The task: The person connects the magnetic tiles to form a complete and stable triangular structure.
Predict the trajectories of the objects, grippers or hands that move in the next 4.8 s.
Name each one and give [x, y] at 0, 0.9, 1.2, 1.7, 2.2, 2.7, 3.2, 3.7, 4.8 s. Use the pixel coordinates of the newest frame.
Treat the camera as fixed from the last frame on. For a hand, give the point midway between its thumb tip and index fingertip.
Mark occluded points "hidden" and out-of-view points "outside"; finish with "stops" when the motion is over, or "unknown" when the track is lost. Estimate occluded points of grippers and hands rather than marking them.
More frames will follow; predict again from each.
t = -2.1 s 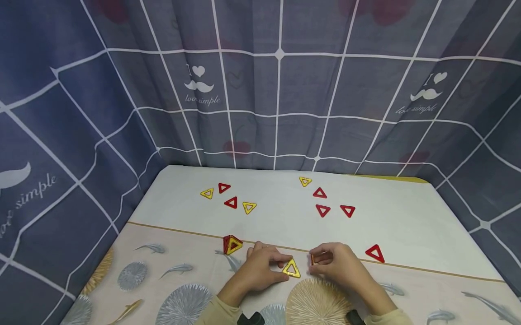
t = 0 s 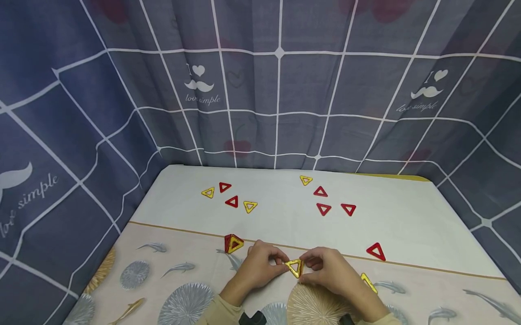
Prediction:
left hand: [287, 269] [292, 246] [304, 231] [314, 222] [307, 235] [292, 275] stops
right hand: [298, 274] [299, 274] [298, 279] [299, 281] [299, 280] [299, 280] [301, 280] [321, 276] [361, 288]

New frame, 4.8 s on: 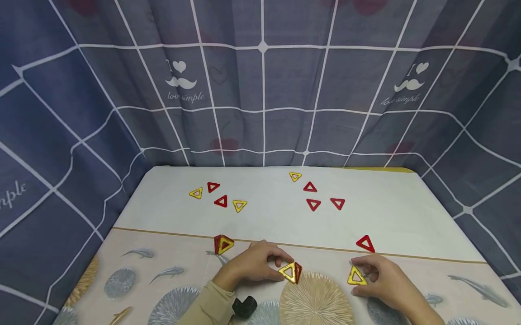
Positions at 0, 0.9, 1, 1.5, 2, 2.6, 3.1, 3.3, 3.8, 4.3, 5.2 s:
red and yellow triangular magnetic tile: [298, 272] [305, 273] [304, 273] [305, 273] [305, 274] [298, 273] [294, 267] stops
yellow and red triangular magnetic tile: [357, 277] [356, 276] [356, 277] [356, 277] [355, 275] [356, 275] [354, 274] [352, 273] [350, 273] [346, 271] [316, 267]
left hand: [288, 274] [291, 273] [293, 274] [299, 269] [301, 271] [298, 274] [291, 272] [289, 274] stops
right hand: [352, 281] [352, 281] [352, 281] [352, 282] [351, 279] [350, 280] [349, 279] [348, 279] [345, 279] [342, 278] [312, 274]

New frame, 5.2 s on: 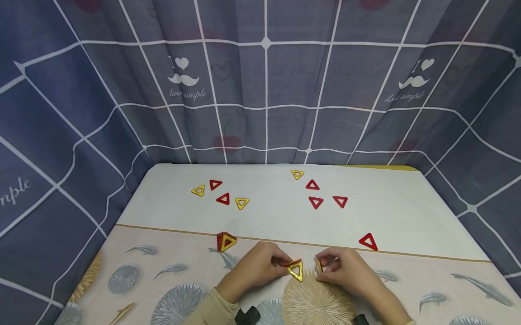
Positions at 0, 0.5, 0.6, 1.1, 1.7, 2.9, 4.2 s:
yellow triangular magnetic tile: [296, 271] [296, 271] [296, 271] [295, 270] [297, 272] [305, 271] [308, 282]
red and yellow triangular magnetic tile: [294, 263] [294, 264] [294, 264] [296, 263] [301, 266] [311, 268] [315, 280]
yellow and red triangular magnetic tile: [319, 265] [304, 266] [304, 267] [303, 269] [304, 274] [309, 277] [313, 289]
left hand: [290, 271] [290, 271] [291, 271] [291, 267] [294, 264] [302, 248] [371, 243]
right hand: [314, 272] [299, 274] [299, 274] [301, 277] [302, 278] [312, 283] [316, 295]

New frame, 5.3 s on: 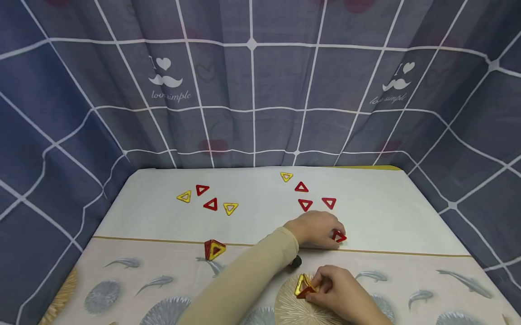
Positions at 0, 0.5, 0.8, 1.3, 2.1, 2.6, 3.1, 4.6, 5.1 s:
yellow triangular magnetic tile: [301, 285] [305, 272] [306, 269] [302, 262] [302, 263] [303, 264] [303, 263] [254, 245] [259, 248]
red and yellow triangular magnetic tile: [308, 283] [311, 270] [312, 267] [307, 260] [305, 261] [305, 263] [304, 263] [254, 246] [260, 249]
yellow and red triangular magnetic tile: [306, 292] [310, 278] [311, 274] [306, 267] [304, 267] [303, 268] [303, 268] [253, 250] [259, 253]
red triangular magnetic tile: [339, 237] [314, 241] [305, 246] [300, 256] [299, 263] [298, 264] [298, 263] [248, 247] [253, 251]
left hand: [342, 245] [315, 249] [305, 255] [300, 264] [300, 268] [303, 268] [300, 269] [249, 250] [256, 254]
right hand: [309, 298] [312, 286] [313, 280] [309, 274] [305, 274] [307, 275] stops

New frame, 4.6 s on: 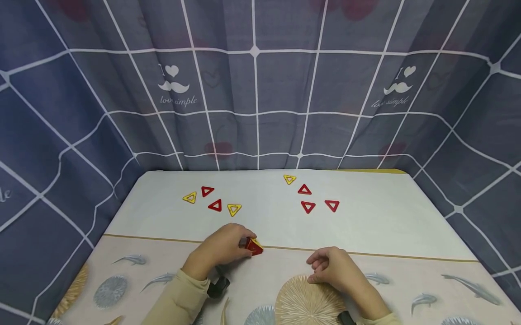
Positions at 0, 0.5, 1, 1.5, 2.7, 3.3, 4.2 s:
red triangular magnetic tile: [308, 207] [308, 207] [308, 207] [308, 207] [306, 209] [300, 224] [301, 256]
right hand: [308, 278] [308, 278] [308, 245] [310, 212] [306, 214] [300, 229] [302, 265]

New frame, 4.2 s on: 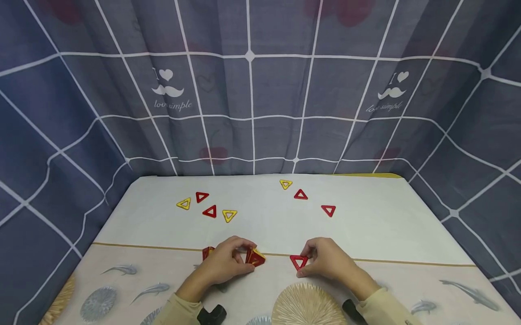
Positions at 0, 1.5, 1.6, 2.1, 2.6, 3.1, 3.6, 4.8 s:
red triangular magnetic tile: [299, 262] [305, 268] [306, 269] [309, 270] [309, 270] [304, 270] stops
left hand: [253, 260] [248, 255] [249, 251] [281, 249] [300, 274] stops
right hand: [299, 271] [309, 278] [311, 279] [312, 280] [310, 279] [305, 277] [303, 276] [335, 212]

